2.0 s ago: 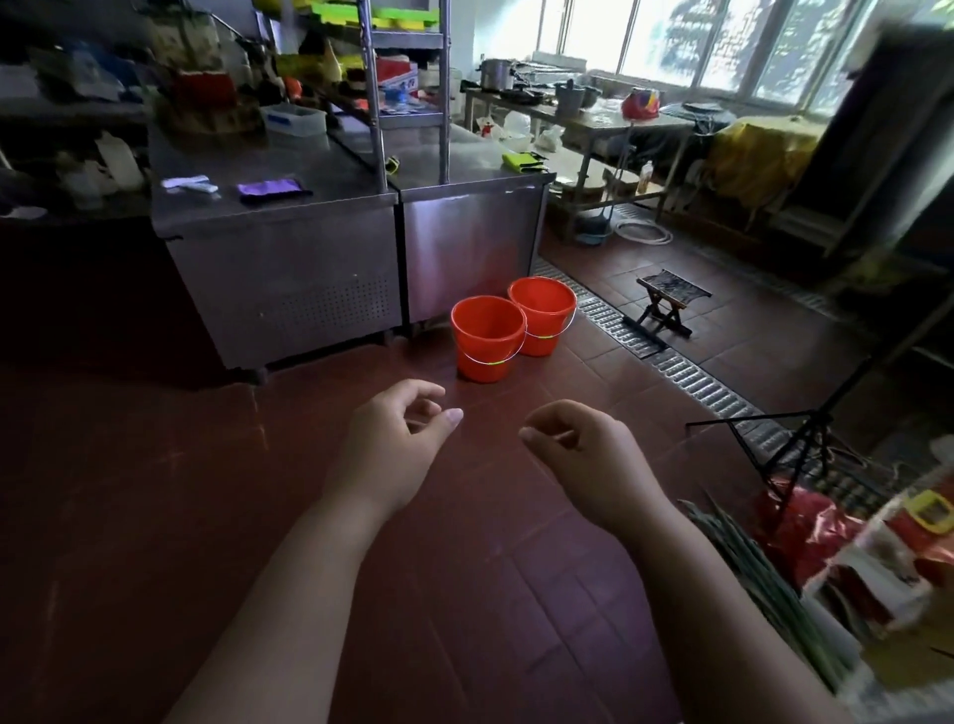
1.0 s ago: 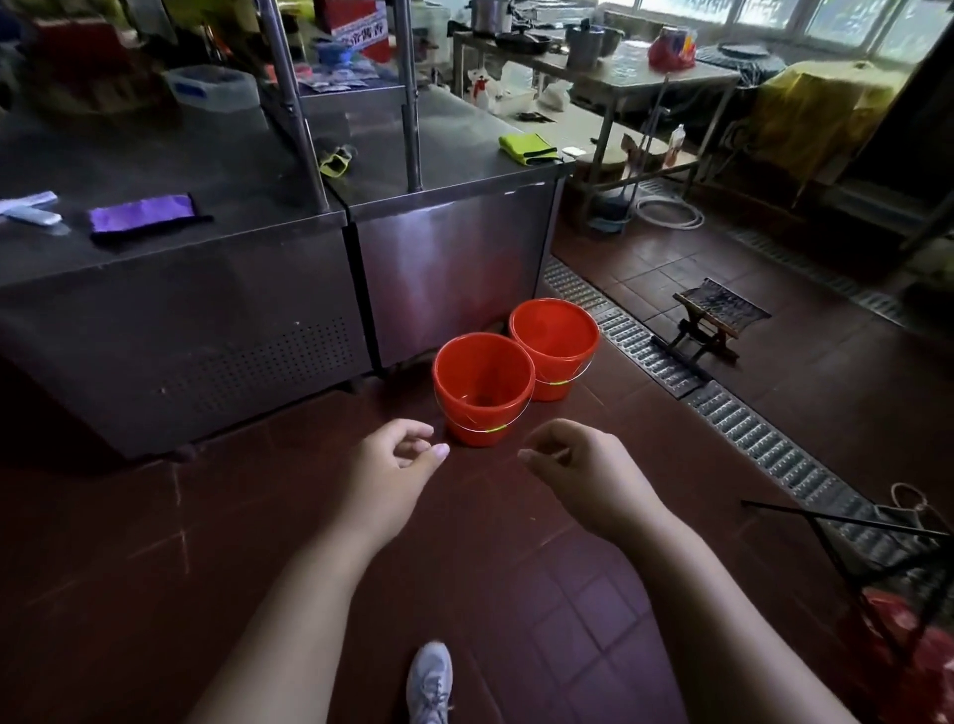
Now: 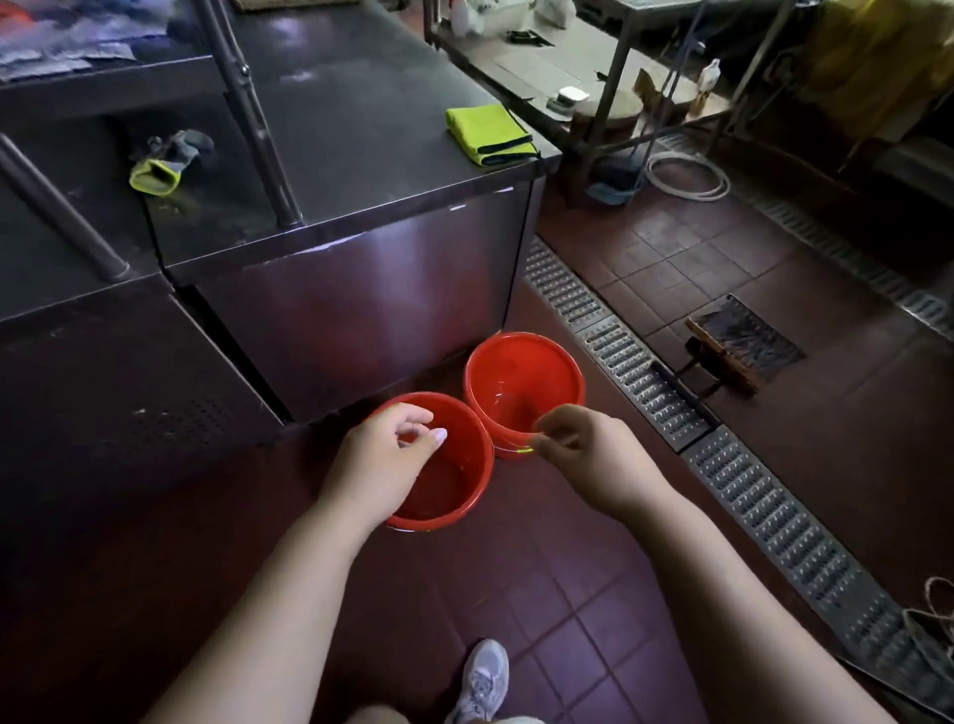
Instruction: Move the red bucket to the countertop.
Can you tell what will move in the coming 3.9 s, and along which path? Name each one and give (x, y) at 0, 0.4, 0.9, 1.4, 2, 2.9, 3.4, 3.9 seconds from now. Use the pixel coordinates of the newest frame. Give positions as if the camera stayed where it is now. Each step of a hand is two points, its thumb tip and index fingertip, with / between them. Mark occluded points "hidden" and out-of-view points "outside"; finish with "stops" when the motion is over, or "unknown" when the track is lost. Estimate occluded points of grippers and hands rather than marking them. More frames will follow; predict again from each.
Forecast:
red plastic bucket: (437, 469) (437, 469) (437, 469) (437, 469) (433, 473) (405, 402) (456, 350) (536, 243)
left hand: (441, 429)/(437, 416) (416, 410)/(412, 403) (391, 396)/(387, 395) (393, 421)/(386, 418) (366, 474)/(346, 446) (318, 383)/(298, 352) (351, 340)/(330, 320) (400, 210)/(386, 177)
right hand: (527, 438)/(533, 432) (481, 387)/(486, 388) (442, 376)/(446, 378) (426, 392)/(429, 381) (446, 401)/(430, 386) (454, 326)/(440, 304) (534, 262)/(517, 235) (657, 129)/(645, 76)

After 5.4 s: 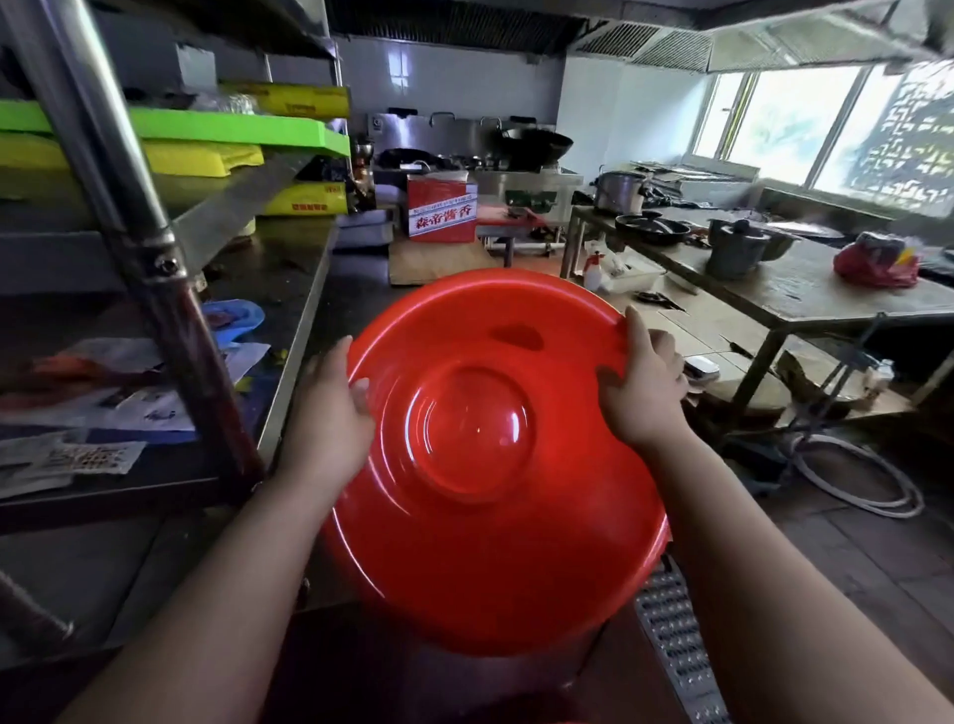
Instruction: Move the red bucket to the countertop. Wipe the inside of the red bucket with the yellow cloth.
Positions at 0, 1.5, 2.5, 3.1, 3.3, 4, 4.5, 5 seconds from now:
red plastic bucket: (495, 458) (486, 362) (472, 364) stops
yellow cloth with black trim: (598, 489) (598, 489) (598, 489) (598, 489) (598, 489) (601, 502) (595, 533) (577, 538)
left hand: (358, 375)/(343, 324) (421, 341)/(396, 319) (505, 309)/(500, 297) (604, 502)/(596, 489) (591, 507)/(573, 493) (582, 525)/(578, 515) (570, 496)/(596, 497) (531, 475)/(541, 450)
right hand: (604, 368)/(631, 304) (568, 342)/(601, 298) (588, 332)/(587, 325) (670, 495)/(669, 499) (657, 509)/(657, 516) (646, 508)/(647, 513) (610, 507)/(600, 456) (578, 493)/(585, 495)

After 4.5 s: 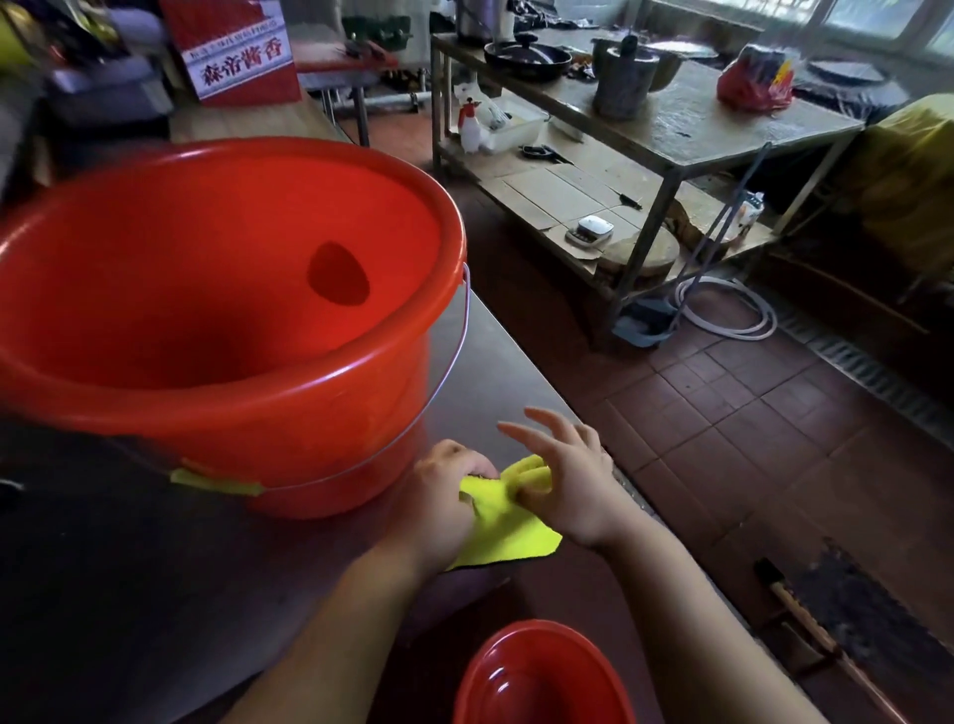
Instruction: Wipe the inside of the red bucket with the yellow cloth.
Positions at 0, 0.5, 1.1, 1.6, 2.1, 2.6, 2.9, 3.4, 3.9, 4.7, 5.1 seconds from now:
red plastic bucket: (250, 328) (250, 328) (250, 328) (250, 328) (250, 328) (272, 343) (278, 348) (288, 271) (304, 307) (309, 329) (317, 330)
yellow cloth with black trim: (504, 518) (475, 568) (363, 545) (340, 227) (292, 215) (307, 262) (305, 275) (270, 292) (296, 433) (283, 478) (290, 493)
left hand: (461, 504)/(497, 486) (389, 521)/(395, 482) (145, 527)/(99, 503) (3, 225)/outside (42, 209)/(26, 175) (55, 258)/outside outside outside (14, 205)/outside (11, 248)/outside (29, 255)/outside
right hand: (518, 487)/(496, 419) (470, 508)/(480, 506) (361, 501)/(379, 492) outside/(356, 58) (242, 96)/(269, 95) (263, 181)/(268, 159) (264, 195)/(273, 177) (271, 263)/(244, 243) (277, 430)/(273, 395) (231, 497)/(244, 449) (237, 504)/(223, 456)

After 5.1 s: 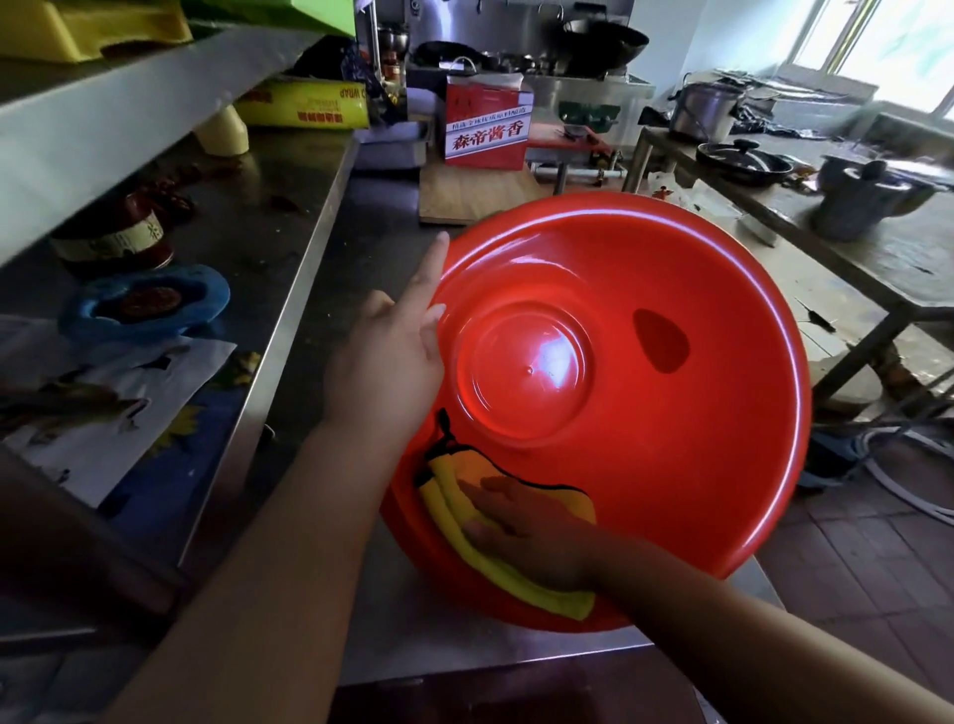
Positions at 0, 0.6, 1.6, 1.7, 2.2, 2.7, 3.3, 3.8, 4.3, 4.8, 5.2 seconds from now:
red plastic bucket: (589, 409) (589, 393) (581, 389) (579, 389) (584, 383) (598, 380) (586, 355) (574, 350) (593, 360) (615, 362) (605, 359)
yellow cloth with black trim: (493, 531) (493, 475) (478, 524) (476, 504) (497, 466) (522, 520) (516, 487) (538, 492) (553, 506) (563, 500) (572, 505)
left hand: (434, 306)/(434, 218) (419, 310)/(426, 217) (420, 297)/(429, 206) (420, 297)/(430, 210) (424, 293)/(440, 203) (436, 276)/(466, 183) (460, 423)/(473, 412) (499, 487)/(466, 440) (424, 497)/(449, 467) (467, 473)/(470, 469) (455, 499)/(459, 494)
right hand: (465, 528)/(453, 478) (465, 465)/(468, 440) (448, 527)/(443, 471) (447, 499)/(445, 451) (464, 462)/(471, 431) (528, 615)/(489, 479) (510, 553)/(485, 460) (553, 559)/(515, 458) (561, 575)/(534, 471) (554, 568)/(547, 488) (553, 574)/(578, 523)

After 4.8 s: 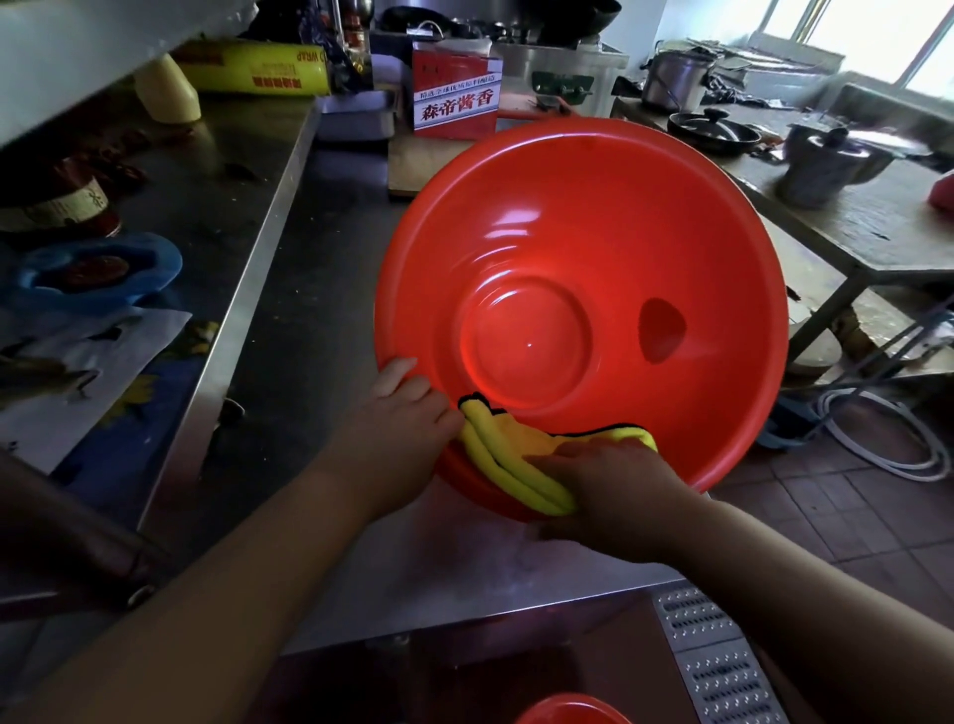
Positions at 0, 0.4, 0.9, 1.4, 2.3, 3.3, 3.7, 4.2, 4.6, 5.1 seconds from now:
red plastic bucket: (578, 322) (568, 320) (596, 340) (588, 331) (594, 340) (582, 321) (586, 315) (616, 328) (635, 341) (619, 329)
yellow cloth with black trim: (528, 457) (536, 460) (541, 422) (543, 462) (534, 431) (540, 485) (572, 479) (566, 467) (561, 442) (571, 460)
left hand: (433, 434)/(437, 430) (422, 460)/(427, 456) (415, 462)/(431, 469) (434, 439)/(422, 460) (429, 448)/(425, 456) (412, 426)/(408, 435) (439, 405)/(427, 429) (474, 418)/(461, 439) (488, 422)/(479, 441) (484, 425)/(474, 442)
right hand: (519, 520)/(513, 446) (517, 524)/(543, 479) (504, 439)/(509, 407) (507, 436)/(505, 407) (505, 420)/(511, 408) (546, 537)/(510, 449) (604, 544)/(554, 467) (538, 524)/(533, 473) (514, 438)/(531, 435) (522, 457)/(538, 444)

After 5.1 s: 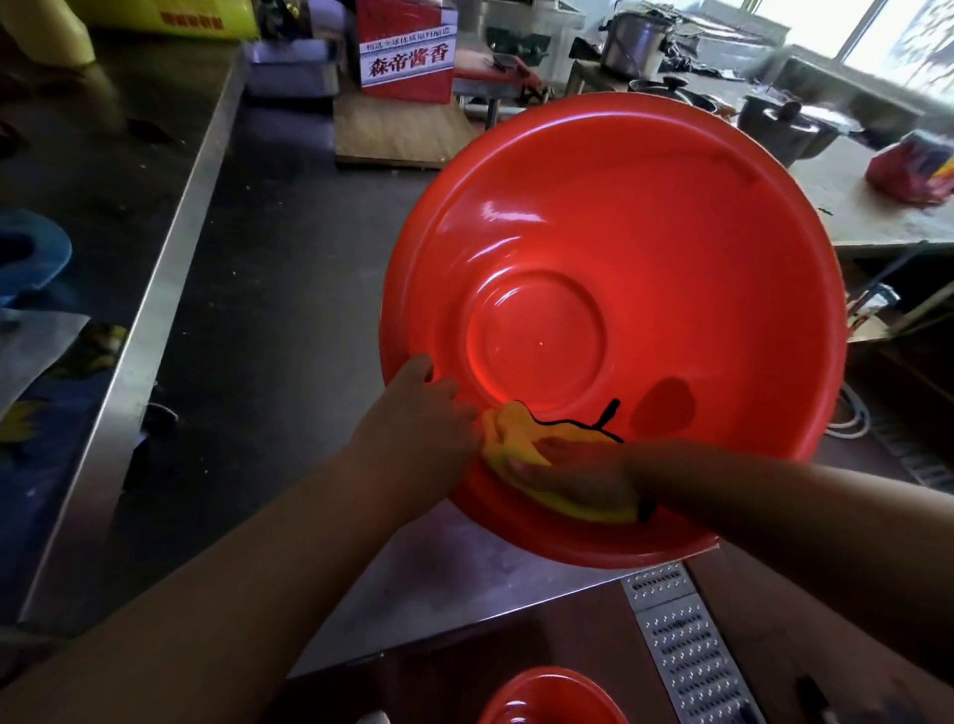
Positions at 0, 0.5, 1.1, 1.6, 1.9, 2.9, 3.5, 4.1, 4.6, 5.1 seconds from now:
red plastic bucket: (608, 328) (626, 349) (597, 327) (564, 307) (585, 305) (603, 318) (610, 336) (593, 321) (586, 318) (611, 310)
yellow cloth with black trim: (552, 463) (562, 473) (574, 477) (524, 474) (534, 465) (535, 421) (548, 452) (556, 474) (542, 487) (562, 472)
left hand: (461, 440)/(449, 456) (465, 444)/(451, 466) (437, 426)/(416, 452) (417, 367)/(423, 365) (439, 409)/(412, 433) (458, 386)/(442, 420) (451, 391)/(445, 426) (422, 411)/(418, 420) (428, 375)/(410, 380) (474, 403)/(460, 414)
right hand: (501, 466)/(515, 443) (505, 496)/(535, 448) (539, 548)/(531, 476) (535, 545)/(500, 466) (533, 527)/(510, 455) (495, 422)/(509, 414) (509, 454)/(528, 456) (536, 536)/(528, 484) (558, 552)/(534, 503) (551, 562)/(531, 460)

